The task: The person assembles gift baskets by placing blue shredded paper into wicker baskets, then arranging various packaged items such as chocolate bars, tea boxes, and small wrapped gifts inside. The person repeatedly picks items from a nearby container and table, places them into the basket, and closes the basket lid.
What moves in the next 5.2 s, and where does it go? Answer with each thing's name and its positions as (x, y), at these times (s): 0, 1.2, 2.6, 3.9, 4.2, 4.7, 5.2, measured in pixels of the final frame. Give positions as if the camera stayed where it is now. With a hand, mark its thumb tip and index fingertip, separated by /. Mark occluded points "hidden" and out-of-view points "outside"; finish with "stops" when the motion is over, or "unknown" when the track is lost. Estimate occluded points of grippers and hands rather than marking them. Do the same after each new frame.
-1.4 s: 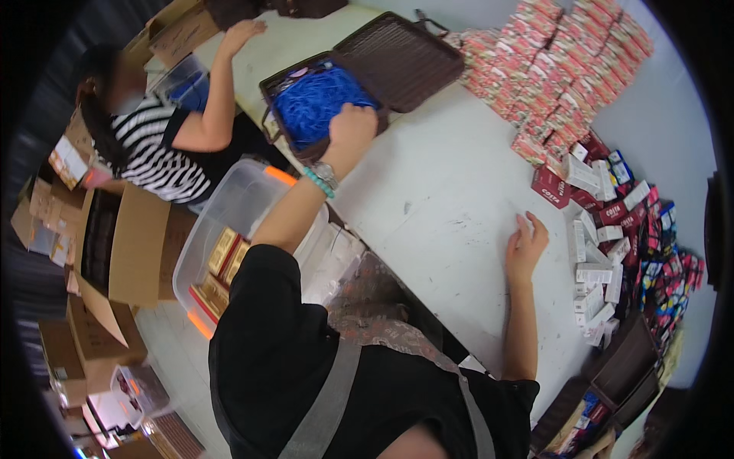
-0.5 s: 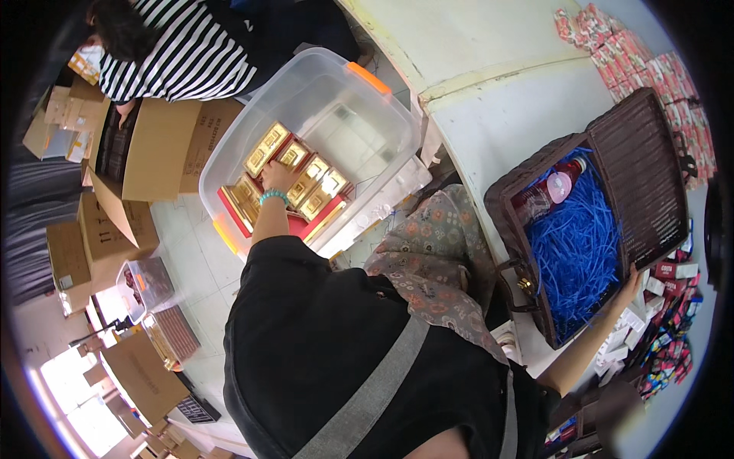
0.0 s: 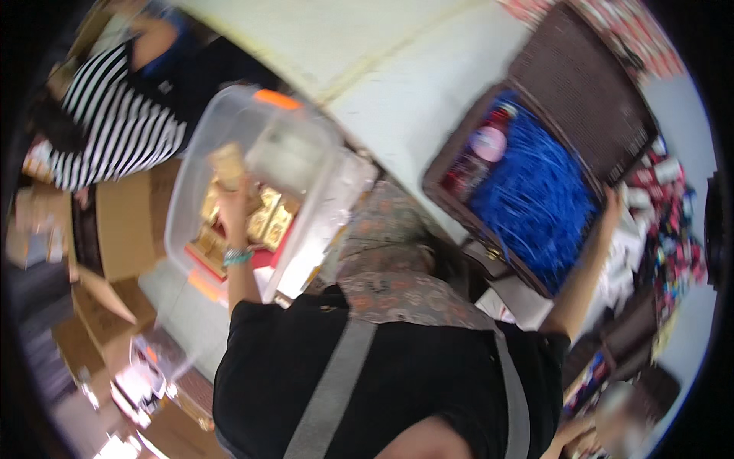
gold chocolate box: (231, 172) (528, 182) (539, 190) stops
pink floral wrapped box: hidden hidden hidden (606, 178) (573, 212) (533, 229) (527, 231)
red drink bottle with pink label: (482, 149) (513, 157) (523, 154) stops
left hand: (248, 175)/(228, 177) (482, 154)/(501, 142) (545, 176)/(569, 139) (597, 158)/(589, 184) (595, 160)/(555, 199) (515, 240)/(550, 190) (509, 238)/(551, 204)
right hand: (608, 189)/(608, 181) (525, 167)/(508, 176) (623, 178)/(630, 169) (583, 214)/(651, 177) (560, 247)/(568, 205) (529, 230)/(530, 202) (516, 231)/(521, 206)

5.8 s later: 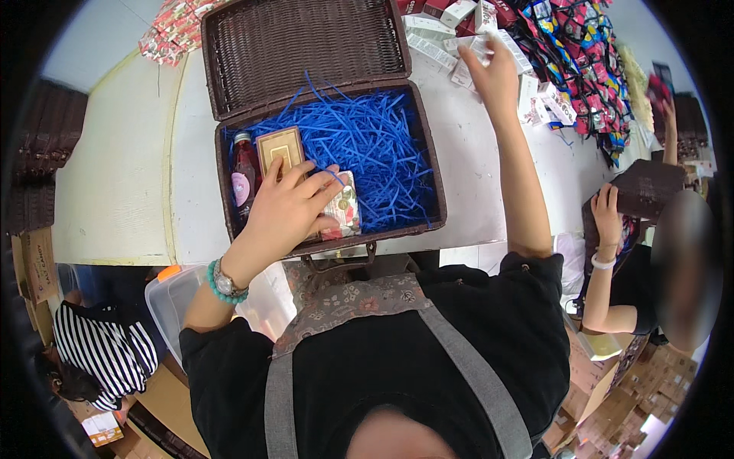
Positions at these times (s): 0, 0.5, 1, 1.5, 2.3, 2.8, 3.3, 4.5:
white BOBORE box: (473, 62) (410, 123) (318, 111) (330, 158) (340, 154) stops
red Costa coffee box: hidden hidden hidden hidden (448, 5) (405, 51) (356, 103) (365, 114)
left hand: (329, 224)/(340, 182) (331, 181)/(305, 120) (349, 198)/(344, 180) (319, 219)/(320, 201) (333, 213)/(343, 159) (350, 142)/(327, 77) (326, 106)/(325, 86) (344, 171)/(348, 147)
right hand: (458, 57)/(469, 45) (434, 153)/(444, 102) (321, 126)/(321, 76) (345, 174)/(316, 164) outside (435, 51)/(428, 16) (382, 127)/(357, 82) (381, 124)/(355, 102)

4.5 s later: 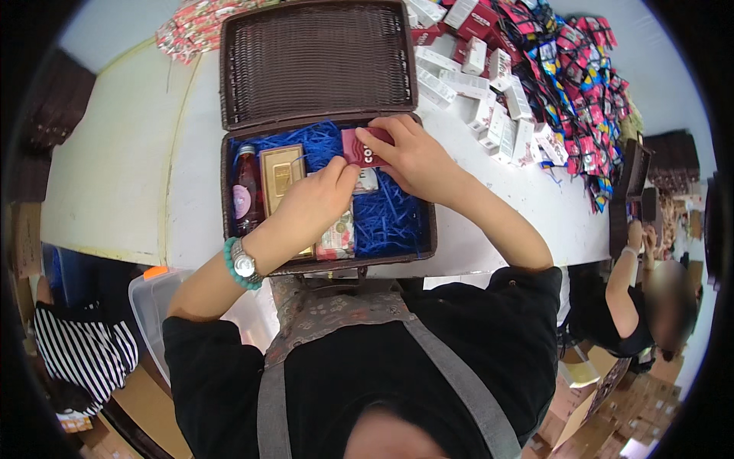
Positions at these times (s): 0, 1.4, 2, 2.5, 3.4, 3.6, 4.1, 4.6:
ribbon-tied pink candy pouch bundle: hidden (459, 129) (405, 169) (402, 175) (400, 162) (401, 162) (400, 162) (387, 159)
left hand: (344, 198)/(350, 175) (369, 148)/(371, 115) (397, 219)/(376, 135) (383, 215)/(375, 138) (371, 165)/(376, 141) (371, 164)/(376, 135) (398, 187)/(378, 138) (397, 199)/(366, 139)
right hand: (385, 157)/(363, 133) (499, 147)/(493, 134) (424, 154)/(434, 104) (422, 168)/(404, 166) (399, 194)/(436, 151) (403, 190)/(450, 153) (413, 186)/(464, 142) (438, 189)/(462, 153)

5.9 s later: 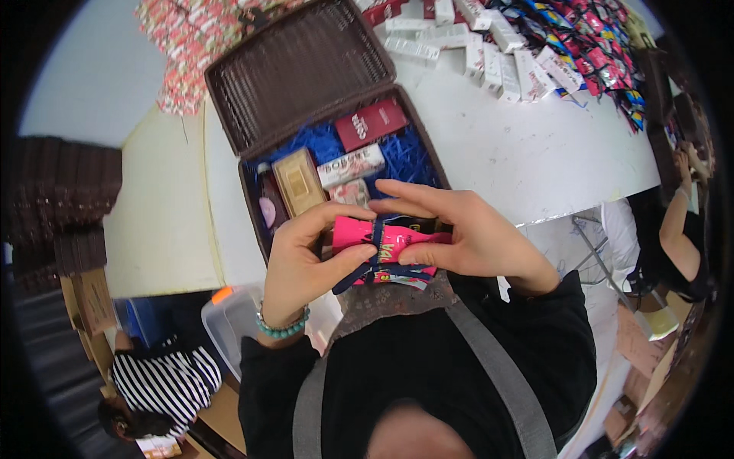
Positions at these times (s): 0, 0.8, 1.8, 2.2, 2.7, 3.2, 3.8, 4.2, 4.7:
ribbon-tied pink candy pouch bundle: (388, 249) (392, 303) (399, 290) (394, 207) (396, 181) (398, 163) (380, 166) (381, 169) (398, 174)
left hand: (373, 251)/(367, 216) (388, 302)/(388, 284) (400, 284)/(398, 245) (365, 236)/(366, 198) (393, 221)/(350, 179) (383, 205)/(345, 159) (363, 204)/(328, 156) (353, 203)/(328, 158) (384, 210)/(355, 159)
right hand: (405, 257)/(382, 179) (408, 304)/(401, 288) (418, 302)/(403, 243) (419, 222)/(423, 173) (421, 199)/(418, 157) (417, 199)/(407, 180) (394, 207)/(387, 181) (400, 201)/(396, 159) (423, 202)/(418, 118)

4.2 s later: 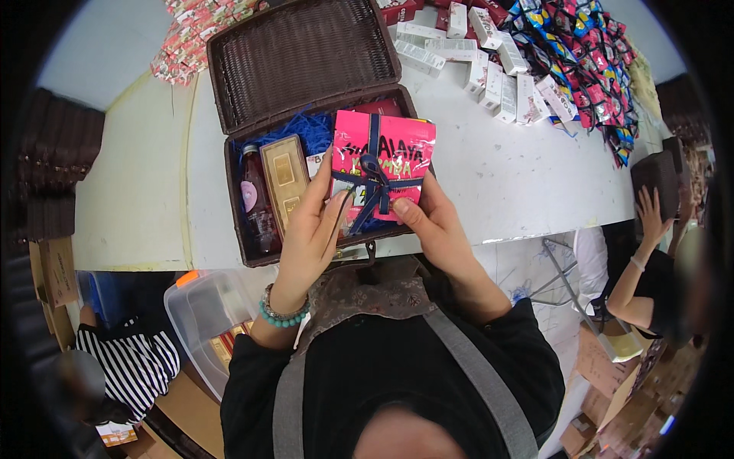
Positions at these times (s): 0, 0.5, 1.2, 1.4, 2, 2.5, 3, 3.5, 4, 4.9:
brown wicker basket with lid: (319, 129) (319, 129) (319, 129) (319, 129) (319, 129) (319, 129) (387, 149) (586, 160) (611, 165) hidden
gold chocolate box: (288, 186) (288, 186) (288, 186) (288, 186) (288, 186) (288, 186) (356, 210) (553, 201) (601, 201) hidden
pink floral wrapped box: (327, 195) (327, 195) (327, 195) (327, 195) (327, 195) (327, 195) (409, 228) (574, 227) (616, 223) hidden
white BOBORE box: (318, 165) (318, 165) (318, 165) (318, 165) (318, 165) (318, 165) (411, 177) (584, 195) (620, 200) hidden
red Costa coffee box: (376, 109) (376, 109) (376, 109) (376, 109) (376, 109) (376, 109) (440, 139) (600, 179) (630, 186) hidden
ribbon-tied pink candy pouch bundle: (381, 166) (395, 175) (394, 186) (389, 187) (391, 193) (393, 193) (460, 215) (595, 231) (628, 225) hidden
red drink bottle with pink label: (256, 199) (256, 199) (256, 199) (256, 199) (256, 199) (256, 199) (312, 214) (533, 189) (591, 193) hidden
left hand: (347, 196)/(328, 146) (377, 208)/(353, 152) (364, 211)/(357, 169) (340, 202)/(337, 159) (370, 219)/(377, 186) (291, 221)/(287, 191) (310, 247)/(293, 195) (546, 213)/(538, 160) (461, 184)/(477, 139) (251, 210)/(234, 194)
right hand: (395, 201)/(395, 159) (415, 206)/(424, 123) (418, 205)/(406, 147) (424, 198)/(416, 157) (427, 209)/(402, 174) (427, 203)/(403, 163) (492, 180)/(492, 157) (617, 212)/(623, 202) (644, 211)/(648, 208) (360, 131)/(349, 124)

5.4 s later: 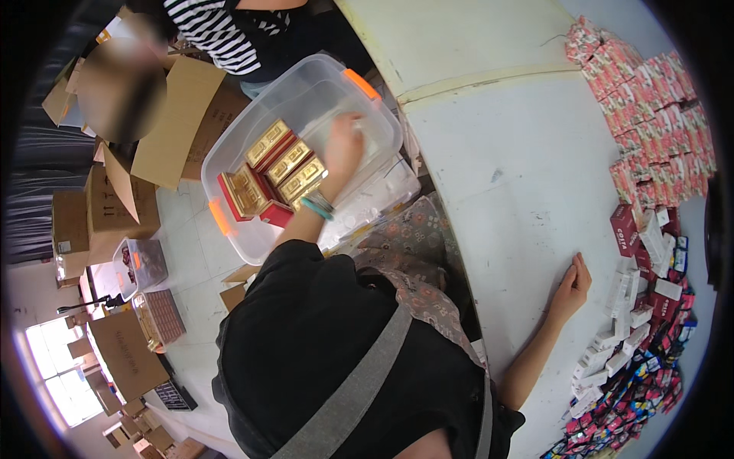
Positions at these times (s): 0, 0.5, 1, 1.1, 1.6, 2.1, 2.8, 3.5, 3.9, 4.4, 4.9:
gold chocolate box: (268, 210) (262, 200) (564, 182) (603, 258) (620, 309) (625, 294) (626, 291) (620, 344) (616, 348) (616, 349) (608, 351)
left hand: (358, 135)/(361, 120) (279, 220)/(278, 213) (481, 210)/(481, 213) (517, 246)/(524, 251) (571, 248)/(588, 222) (593, 187)/(595, 171) (581, 256)/(601, 230) (578, 246)/(591, 232) (578, 242)/(589, 228) (580, 242)/(590, 228) (581, 234)/(587, 223)
right hand: (575, 268)/(576, 257) (576, 266)/(578, 256) (567, 267)/(560, 253) (585, 278)/(580, 239) (602, 301)/(608, 286) (572, 280)/(587, 266) (570, 271)/(577, 261) (577, 267)/(576, 253) (577, 264)/(577, 252) stops

